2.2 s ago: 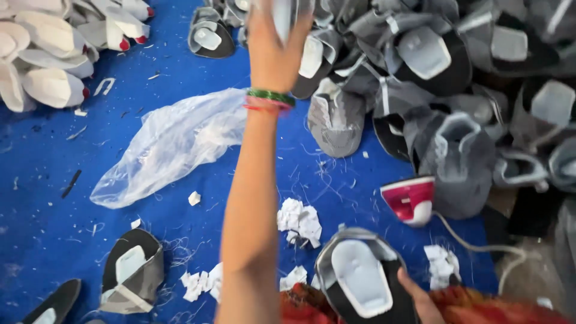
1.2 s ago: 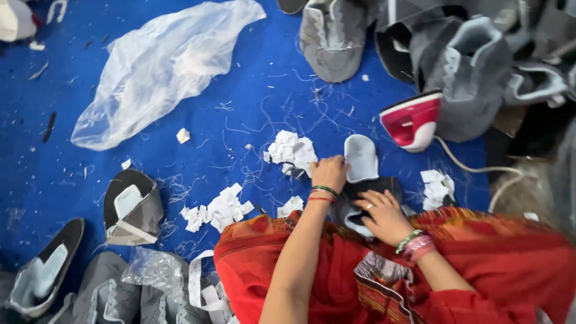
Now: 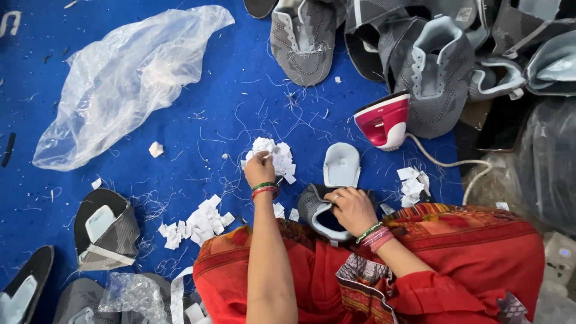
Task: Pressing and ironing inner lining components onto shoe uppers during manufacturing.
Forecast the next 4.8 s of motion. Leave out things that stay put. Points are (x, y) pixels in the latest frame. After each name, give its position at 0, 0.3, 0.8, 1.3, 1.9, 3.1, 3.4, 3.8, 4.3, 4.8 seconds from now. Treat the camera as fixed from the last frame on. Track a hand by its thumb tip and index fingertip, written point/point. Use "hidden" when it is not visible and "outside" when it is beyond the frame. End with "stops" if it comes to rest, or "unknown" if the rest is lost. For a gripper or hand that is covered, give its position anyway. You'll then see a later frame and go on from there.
pink and white electric iron: (384, 121) (384, 121) (384, 121) (384, 121) (384, 121) (369, 148) (371, 140) (360, 139) (371, 132) (358, 147)
small white label: (265, 157) (257, 158) (328, 156) (337, 155) (340, 154) hidden hidden hidden hidden hidden
left hand: (269, 155)/(267, 151) (263, 152)/(261, 151) (320, 149)/(321, 145) (332, 155)/(332, 150) (331, 158)/(330, 151) (337, 178)/(340, 160) (374, 214)/(359, 189) (375, 211)/(361, 184) stops
right hand: (335, 207)/(328, 198) (335, 207)/(327, 198) (338, 195)/(340, 175) (337, 197)/(351, 159) (344, 193)/(344, 155) (344, 161)/(361, 146) (344, 150)/(359, 136) (335, 148)/(351, 135) (344, 145)/(359, 128) (338, 149)/(356, 135)

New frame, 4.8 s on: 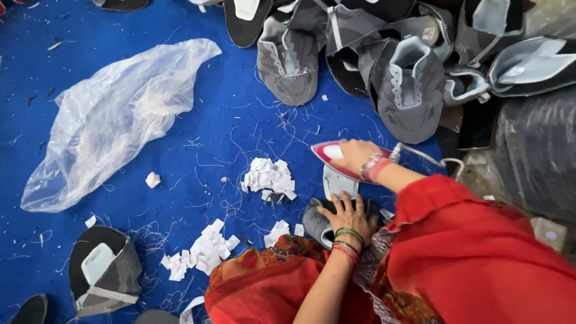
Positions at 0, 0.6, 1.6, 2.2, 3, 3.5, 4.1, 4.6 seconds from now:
pink and white electric iron: (352, 158) (355, 139) (377, 155) stops
grey shoe upper with white heel strip: (105, 270) (105, 270) (93, 293) (308, 177) (346, 222) (342, 225) (348, 228) (347, 229)
small white label: hidden hidden hidden hidden hidden (264, 193) (338, 181) (334, 183)
left hand: (376, 217)/(358, 194) (374, 221)/(358, 199) (125, 270)/(115, 268) (258, 175)/(283, 170) (330, 191)/(320, 190) (272, 191)/(268, 192) (332, 179)/(336, 175) (328, 186)/(330, 177)
right hand: (333, 162)/(348, 148) (336, 147)/(353, 135) (370, 188)/(371, 175) (343, 186)/(334, 173) (352, 245)/(341, 229) (341, 240)/(336, 227) (348, 224)/(347, 189) (344, 227)/(341, 191)

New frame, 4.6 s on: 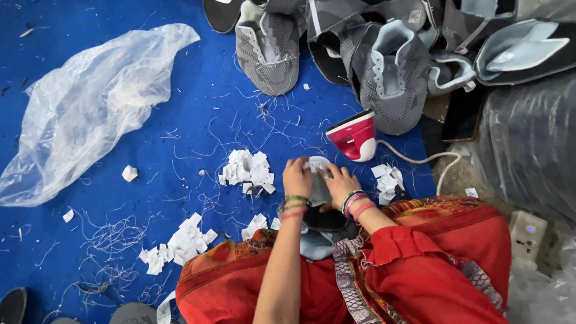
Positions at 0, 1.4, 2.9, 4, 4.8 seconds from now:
pink and white electric iron: (354, 137) (342, 154) (335, 159) (330, 163) (334, 112)
grey shoe upper with white heel strip: (322, 214) (310, 212) (309, 206) (311, 213) (320, 212)
left hand: (309, 170)/(312, 161) (354, 215)/(333, 195) (358, 206)/(342, 185) (360, 219)/(338, 191) (348, 218)/(340, 189)
right hand: (324, 211)/(323, 175) (315, 166)/(329, 149) (320, 160)/(333, 144) (311, 166)/(326, 149) (331, 119)/(354, 110)

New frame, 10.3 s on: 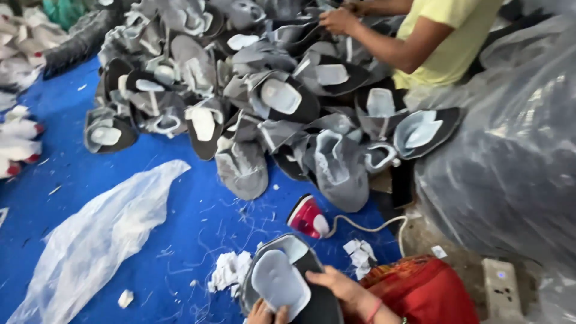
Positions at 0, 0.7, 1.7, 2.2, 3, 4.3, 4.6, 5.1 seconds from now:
grey shoe upper with black toe lining: (290, 281) (287, 270) (245, 226) (303, 277) (304, 284) (304, 291) (300, 288) (304, 289)
small white label: hidden hidden hidden hidden hidden outside outside (184, 319)
left hand: outside/(287, 313) (283, 288)/(280, 277) (234, 237)/(234, 242) (291, 271)/(286, 280) (271, 263)/(268, 267) outside outside outside/(171, 313)
right hand: (307, 273)/(295, 278) (307, 253)/(297, 253) (289, 215)/(277, 203) outside/(300, 313) (307, 312)/(294, 298) (309, 314)/(293, 297) (304, 312)/(289, 298) (301, 321)/(293, 300)

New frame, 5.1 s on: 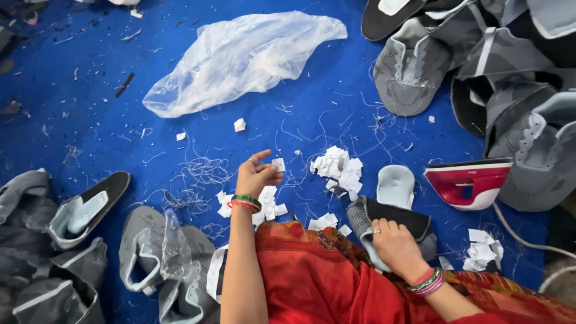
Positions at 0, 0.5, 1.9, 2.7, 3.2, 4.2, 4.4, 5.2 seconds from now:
grey shoe upper with black toe lining: (392, 221) (389, 229) (378, 235) (378, 235) (396, 192) (382, 212) (382, 209) (377, 228)
small white label: (278, 165) (328, 159) (389, 183) (389, 186) hidden hidden (395, 181) (395, 181)
left hand: (274, 167)/(270, 152) (320, 159)/(313, 138) (377, 178)/(382, 171) (371, 200)/(383, 188) (395, 199)/(400, 189) (376, 201)/(390, 185) (373, 200)/(386, 183) (372, 200)/(383, 184)
right hand: (370, 240)/(374, 220) (368, 248)/(373, 233) (380, 239)/(392, 192) (382, 236)/(392, 187) (404, 177)/(416, 183) (385, 233)/(401, 184) (383, 231)/(399, 182) (396, 222)/(413, 207)

